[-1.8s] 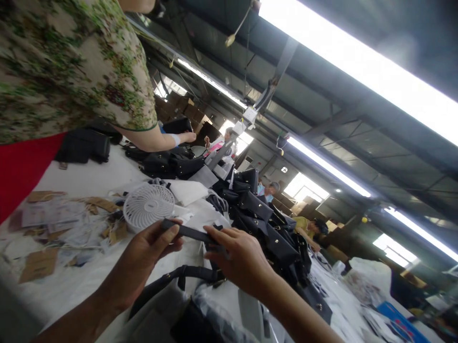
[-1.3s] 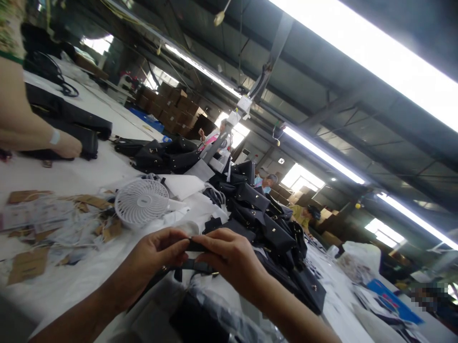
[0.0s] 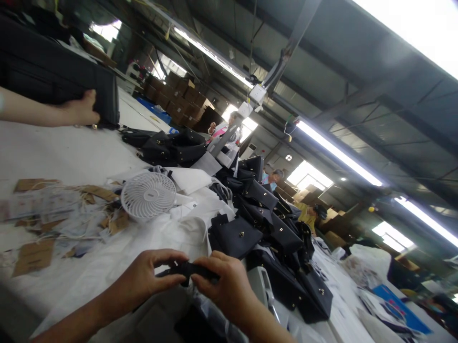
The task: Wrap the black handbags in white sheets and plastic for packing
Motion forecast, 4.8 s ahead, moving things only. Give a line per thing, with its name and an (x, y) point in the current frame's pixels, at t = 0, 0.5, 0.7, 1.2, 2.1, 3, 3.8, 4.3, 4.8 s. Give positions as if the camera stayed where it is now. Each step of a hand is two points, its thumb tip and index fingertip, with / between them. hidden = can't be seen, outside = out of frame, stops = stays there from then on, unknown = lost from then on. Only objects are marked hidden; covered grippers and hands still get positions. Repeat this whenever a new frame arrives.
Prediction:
black handbag with white wrapping and buckled handle: (186, 316) (184, 320) (184, 327) (195, 319) (186, 326) (204, 338) (195, 328) (186, 313) (188, 319)
left hand: (187, 276)/(190, 261) (182, 274)/(189, 261) (180, 272)/(183, 264) (96, 264)/(95, 261) (175, 260)/(182, 259) (177, 267)/(181, 261) (179, 267)/(184, 259) (180, 276)/(185, 269) (182, 281)/(188, 271)
right hand: (193, 277)/(191, 266) (186, 288)/(189, 257) (186, 284)/(187, 262) (204, 271)/(200, 258) (187, 280)/(188, 268) (185, 273)/(184, 270) (187, 277)/(183, 273) (186, 280)/(184, 284) (183, 273)/(189, 281)

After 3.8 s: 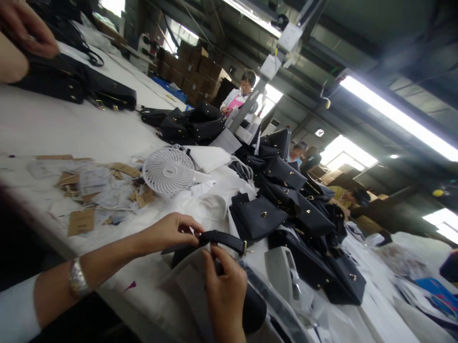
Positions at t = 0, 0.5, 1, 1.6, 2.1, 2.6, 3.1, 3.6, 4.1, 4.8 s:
black handbag with white wrapping and buckled handle: (218, 300) (209, 285) (211, 292) (217, 315) (220, 318) (221, 323) (221, 317) (242, 330) outside outside
left hand: (200, 243)/(205, 235) (201, 251)/(206, 244) (204, 256)/(209, 247) (205, 268)/(213, 252) (207, 272)/(213, 255) (209, 268)/(212, 259) (216, 266)/(216, 259) (219, 284)/(229, 253) (274, 272)/(272, 234) (280, 253)/(267, 231)
right hand: (208, 252)/(204, 248) (208, 255)/(206, 258) (204, 248)/(210, 255) (215, 260)/(220, 259) (215, 262)/(220, 261) (216, 269)/(221, 269) (218, 263)/(221, 259) (278, 307)/(271, 284) (350, 307)/(338, 290) (309, 295)/(313, 256)

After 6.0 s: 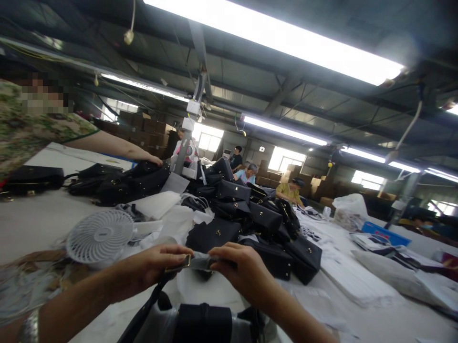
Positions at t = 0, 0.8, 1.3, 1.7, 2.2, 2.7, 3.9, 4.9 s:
black handbag with white wrapping and buckled handle: (202, 328) (195, 329) (195, 330) (200, 333) outside outside hidden hidden
left hand: (187, 258)/(195, 255) (175, 252)/(184, 242) (163, 263)/(178, 256) (177, 265)/(185, 244) (172, 264)/(179, 264) (176, 261)/(175, 282) (165, 228)/(171, 240) (156, 227)/(151, 225)
right hand: (212, 265)/(205, 258) (177, 269)/(174, 252) (197, 264)/(193, 244) (225, 264)/(213, 249) (225, 258)/(216, 240) (212, 249)/(203, 244) unknown

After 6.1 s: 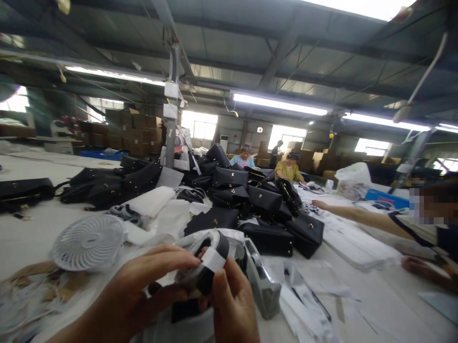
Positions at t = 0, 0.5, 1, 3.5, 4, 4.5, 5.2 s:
black handbag with white wrapping and buckled handle: (190, 295) (186, 322) (185, 328) hidden hidden (203, 293) (163, 318)
coiled black strap with white band: (209, 265) (212, 329) (204, 310) hidden hidden hidden hidden
brown paper strip: hidden hidden hidden (372, 321) (377, 319) (272, 286) (175, 263)
left hand: (182, 285)/(191, 264) (213, 242)/(211, 245) (189, 226)/(191, 236) unknown
right hand: (217, 269)/(196, 264) (217, 336)/(202, 332) (206, 323)/(195, 311) unknown

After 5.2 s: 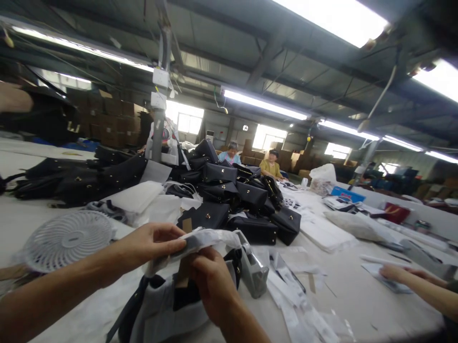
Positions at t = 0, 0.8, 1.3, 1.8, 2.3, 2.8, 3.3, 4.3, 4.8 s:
black handbag with white wrapping and buckled handle: (179, 300) (175, 300) (178, 306) (177, 309) (176, 306) (176, 307) (181, 312) (187, 311) (188, 314)
brown paper strip: (185, 252) (193, 249) (196, 251) (194, 261) (193, 253) (188, 253) (189, 253) (191, 256) (189, 258)
left hand: (190, 241)/(190, 243) (191, 246)/(195, 243) (193, 249)/(197, 243) (195, 253)/(194, 241) (197, 253)/(193, 243) (189, 254)/(188, 243) (192, 258)/(188, 250) (194, 260)/(190, 255) (187, 260)/(188, 253)
right hand: (185, 253)/(184, 252) (191, 257)/(190, 254) (196, 251)/(200, 242) (192, 262)/(202, 245) (202, 250)/(203, 243) (193, 254)/(195, 246) (195, 250)/(190, 240) (194, 252)/(193, 244) (194, 257)/(193, 244)

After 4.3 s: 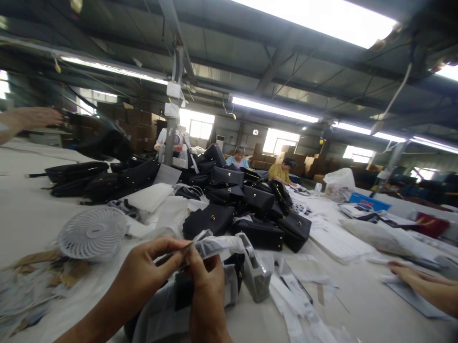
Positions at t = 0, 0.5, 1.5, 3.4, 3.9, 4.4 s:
black handbag with white wrapping and buckled handle: (182, 297) (183, 299) (184, 300) hidden (173, 291) (172, 297)
piece of clear tape: hidden hidden hidden (264, 275) (188, 254) (185, 260)
right hand: (192, 245)/(193, 239) (191, 249)/(193, 239) (192, 256)/(193, 245) (263, 276)/(262, 284) (185, 257)/(184, 266) (185, 255)/(183, 269)

